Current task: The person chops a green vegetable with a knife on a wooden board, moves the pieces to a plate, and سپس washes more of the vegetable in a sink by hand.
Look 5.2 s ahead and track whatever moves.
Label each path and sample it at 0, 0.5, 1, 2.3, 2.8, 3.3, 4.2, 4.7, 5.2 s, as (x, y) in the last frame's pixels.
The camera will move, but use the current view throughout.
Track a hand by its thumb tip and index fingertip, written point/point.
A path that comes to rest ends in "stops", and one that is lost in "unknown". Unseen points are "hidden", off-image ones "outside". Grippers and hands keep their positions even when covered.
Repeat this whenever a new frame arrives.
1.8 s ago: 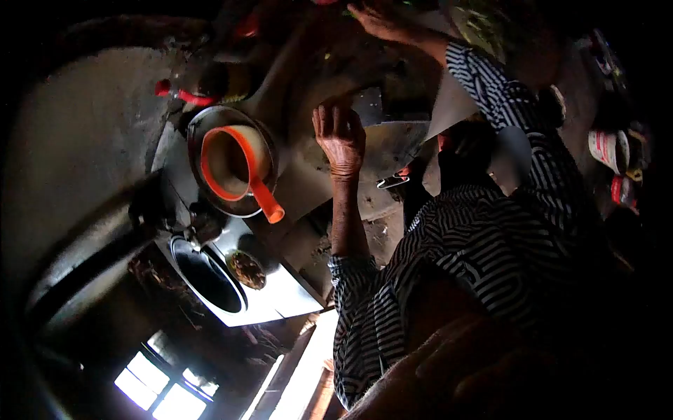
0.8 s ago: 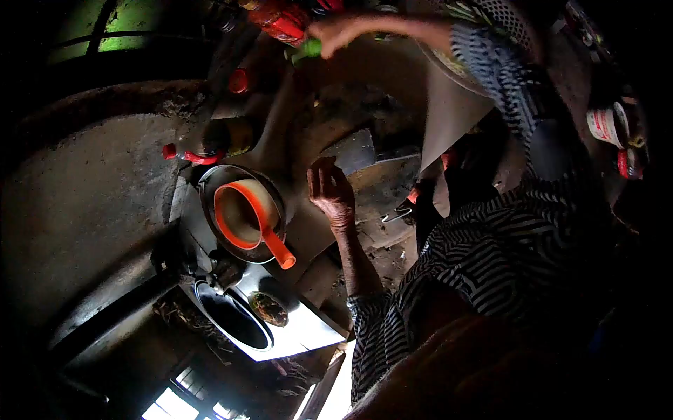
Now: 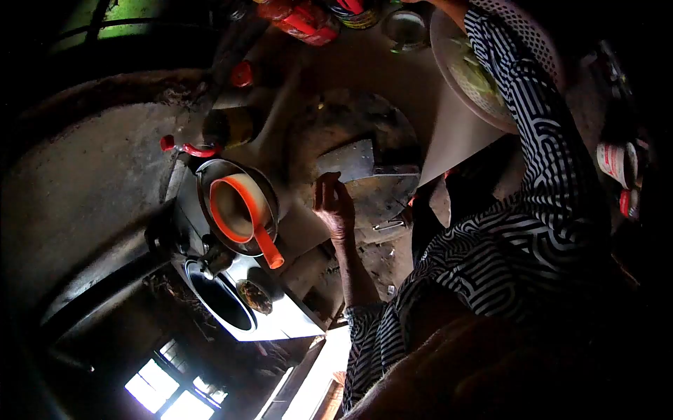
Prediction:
bunch of green chili peppers: (370, 11) outside outside (398, 193) (514, 247) (571, 256) hidden hidden hidden
left hand: (332, 182)/(337, 174) (342, 176)/(348, 168) (348, 185)/(353, 177) (412, 208)/(411, 196) (514, 259)/(514, 248) (569, 263)/(573, 248) unknown
right hand: (393, 16)/(386, 4) (400, 7)/outside (405, 9)/outside (387, 205)/(397, 192) (512, 252)/(515, 240) (571, 258)/(577, 247) (630, 153)/(629, 144) unknown

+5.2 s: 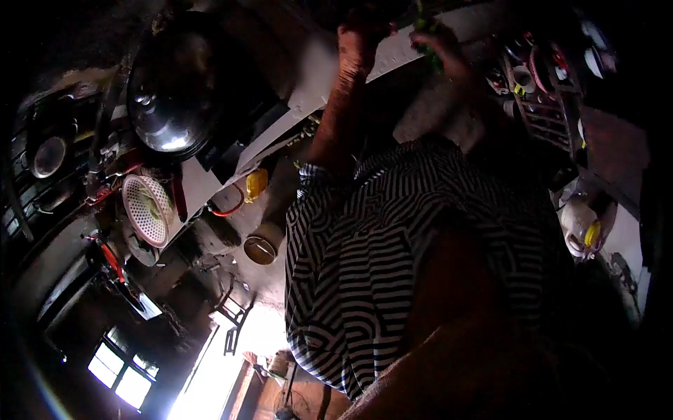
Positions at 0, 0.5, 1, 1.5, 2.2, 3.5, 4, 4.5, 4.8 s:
bunch of green chili peppers: (425, 29) (364, 17) (362, 3) outside outside outside (338, 17) (313, 74) (334, 138)
left hand: (395, 24)/(387, 13) (357, 25)/(353, 17) (368, 16)/(367, 13) outside (377, 20)/(371, 11) (369, 2)/outside (352, 34)/(348, 32) (330, 83)/(323, 78) (348, 130)/(338, 130)
right hand: (406, 37)/(398, 25) (357, 29)/(356, 16) (357, 15)/outside (362, 1)/outside outside outside (342, 12)/(325, 15) (324, 74)/(317, 68) (306, 114)/(299, 106)

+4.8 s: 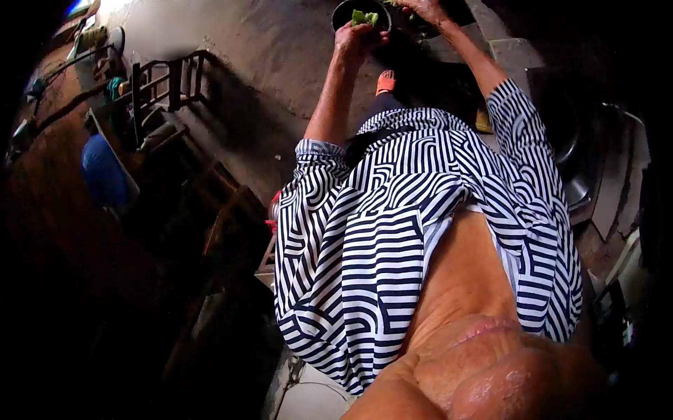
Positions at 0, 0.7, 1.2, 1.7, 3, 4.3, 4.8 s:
bunch of green chili peppers: (366, 18) outside (403, 0) outside outside (389, 8) (385, 20)
left hand: (375, 27)/(375, 20) (388, 6)/outside (400, 5)/outside (386, 10)/outside outside (389, 25)/(380, 9) (385, 35)/(382, 28)
right hand: outside (391, 3)/outside (413, 6)/(424, 3) outside (365, 17)/(368, 7) (389, 11)/(392, 10) (381, 24)/(398, 28)

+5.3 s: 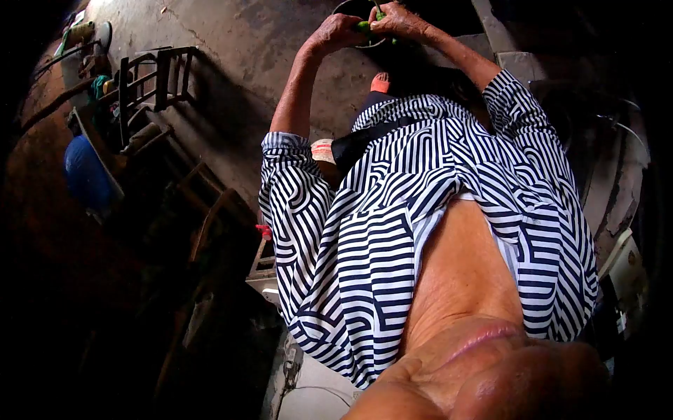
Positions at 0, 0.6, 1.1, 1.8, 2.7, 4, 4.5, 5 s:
bunch of green chili peppers: (369, 22) (351, 4) (375, 4) (373, 5) (369, 1) (363, 6) (354, 16) (358, 9)
left hand: (366, 36)/(366, 26) (351, 12)/(349, 5) (382, 18)/outside (381, 11)/(368, 4) (367, 4)/outside (372, 20)/(374, 22) (359, 30)/(356, 29) (360, 14)/(357, 13)
right hand: (365, 26)/(377, 32) (364, 3)/(360, 4) (371, 3)/(379, 6) (377, 5)/(382, 3) (379, 15)/(386, 10) (377, 18)/(372, 7) outside (372, 17)/(370, 13)

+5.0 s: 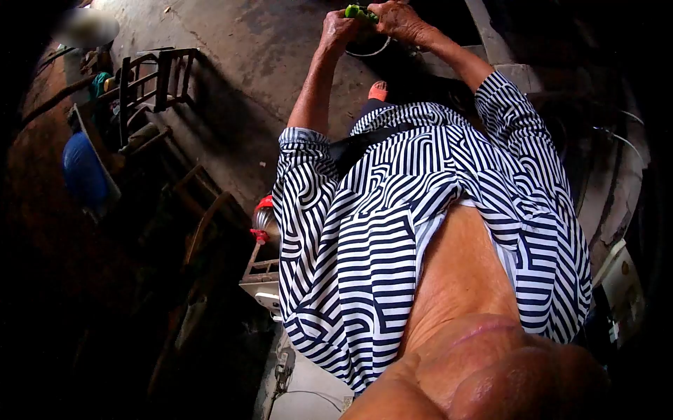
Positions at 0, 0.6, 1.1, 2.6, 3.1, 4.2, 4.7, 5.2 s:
bunch of green chili peppers: (360, 13) (359, 15) (354, 19) (364, 11) (368, 9) (375, 33) (350, 6) (373, 7)
left hand: (362, 18)/(359, 17) (356, 23)/(363, 22) (351, 27)/(350, 31) (363, 16)/(357, 10) (381, 10)/(369, 7) (371, 41)/(369, 32) (361, 8)/(356, 7) (392, 14)/outside
right hand: (374, 22)/(372, 17) (372, 28)/(371, 23) (367, 9)/(371, 6) outside/(370, 0) outside (374, 34)/(378, 33) (354, 4)/(361, 7) (378, 6)/outside

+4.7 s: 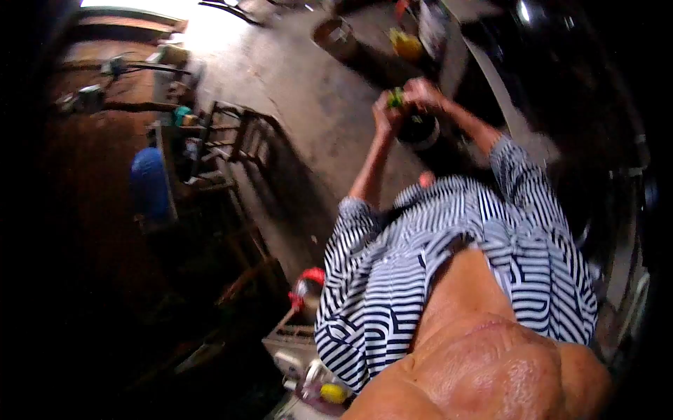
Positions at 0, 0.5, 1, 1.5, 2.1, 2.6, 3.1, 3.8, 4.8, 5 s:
bunch of green chili peppers: (396, 99) (414, 100) (412, 106) (414, 102) (412, 111) (410, 107) (410, 101) (411, 114) stops
left hand: (405, 101)/(401, 99) (428, 105)/(417, 89) (430, 111)/(421, 95) (425, 102)/(416, 95) (413, 114)/(415, 109) (417, 115)/(418, 111) (419, 118)/(422, 114) (417, 123)/(417, 119) stops
right hand: (400, 97)/(405, 99) (418, 98)/(418, 90) (422, 100)/(423, 96) (422, 101)/(422, 102) (423, 111)/(420, 109) (422, 112)/(420, 106) (426, 116)/(424, 110) (421, 106)/(421, 111) (421, 120)/(424, 117) (422, 122)/(421, 118)

